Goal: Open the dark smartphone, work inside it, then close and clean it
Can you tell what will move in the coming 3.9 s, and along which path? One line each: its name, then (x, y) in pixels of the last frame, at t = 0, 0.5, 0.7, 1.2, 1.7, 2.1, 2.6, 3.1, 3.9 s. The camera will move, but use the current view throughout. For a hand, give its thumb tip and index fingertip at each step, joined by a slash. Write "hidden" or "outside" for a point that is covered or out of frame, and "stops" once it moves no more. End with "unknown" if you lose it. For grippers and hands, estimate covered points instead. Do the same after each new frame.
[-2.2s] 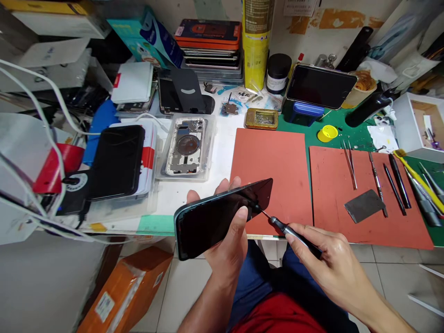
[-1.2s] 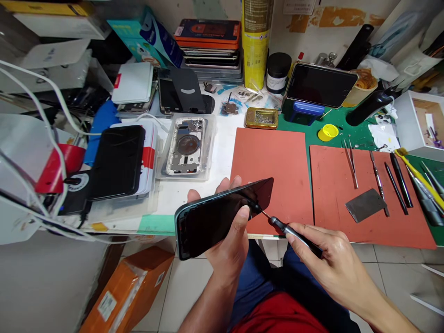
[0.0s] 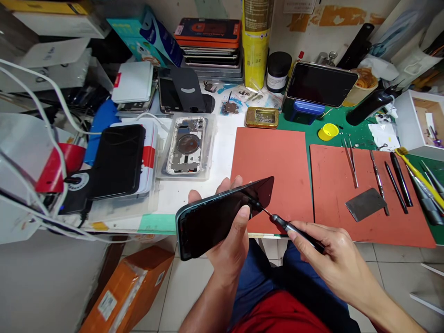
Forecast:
right hand: (289, 232)/(279, 231) (289, 233)/(281, 237) (289, 233)/(288, 247) (289, 233)/(289, 249) (289, 233)/(287, 247) (289, 233)/(286, 246) (290, 233)/(285, 242) (290, 232)/(281, 235) (282, 234)/(281, 229)

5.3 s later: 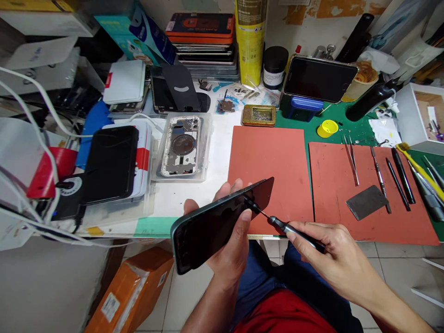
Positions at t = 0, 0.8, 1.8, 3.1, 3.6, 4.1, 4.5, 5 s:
left hand: (253, 209)/(188, 202) (243, 205)/(184, 188) (244, 200)/(177, 183) (250, 205)/(187, 197) (251, 205)/(187, 195) (251, 205)/(188, 191) (250, 205)/(187, 195) (250, 205)/(186, 197)
right hand: (288, 232)/(282, 243) (290, 230)/(285, 243) (290, 227)/(287, 240) (289, 226)/(291, 246) (289, 226)/(286, 242) (289, 228)/(289, 246) stops

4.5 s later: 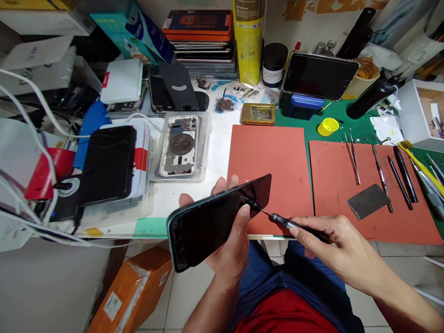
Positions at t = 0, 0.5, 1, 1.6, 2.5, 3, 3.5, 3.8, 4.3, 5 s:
right hand: (289, 227)/(289, 243) (289, 226)/(291, 245) (289, 227)/(289, 245) (288, 226)/(291, 248) (289, 227)/(293, 249) (289, 226)/(295, 249) (289, 227)/(295, 250) (289, 227)/(293, 248) (289, 228)/(296, 250) (289, 226)/(288, 244)

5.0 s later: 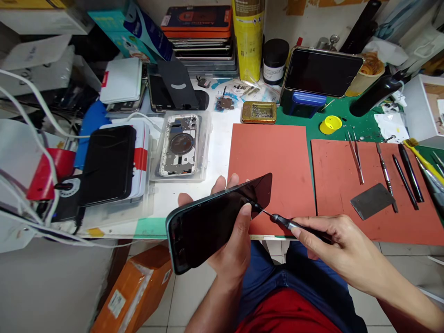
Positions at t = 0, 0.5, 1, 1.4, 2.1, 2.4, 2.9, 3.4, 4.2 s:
right hand: (290, 227)/(290, 245) (290, 227)/(291, 247) (293, 226)/(293, 246) (290, 227)/(294, 249) (291, 228)/(286, 239) (291, 228)/(286, 241) (292, 227)/(291, 244) (291, 226)/(294, 246) (292, 227)/(285, 236)

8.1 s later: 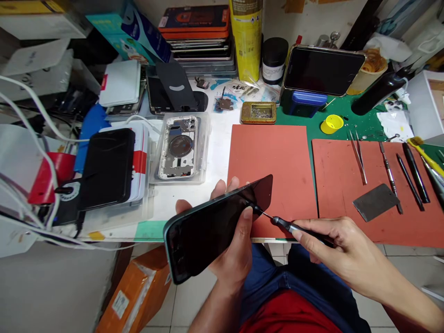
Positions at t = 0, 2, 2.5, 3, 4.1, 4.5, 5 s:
black and silver precision screwdriver: (300, 230) outside outside outside stops
right hand: (292, 232)/(289, 245) (412, 192)/(400, 189) (415, 202)/(394, 193) (425, 169)/(435, 163) unknown

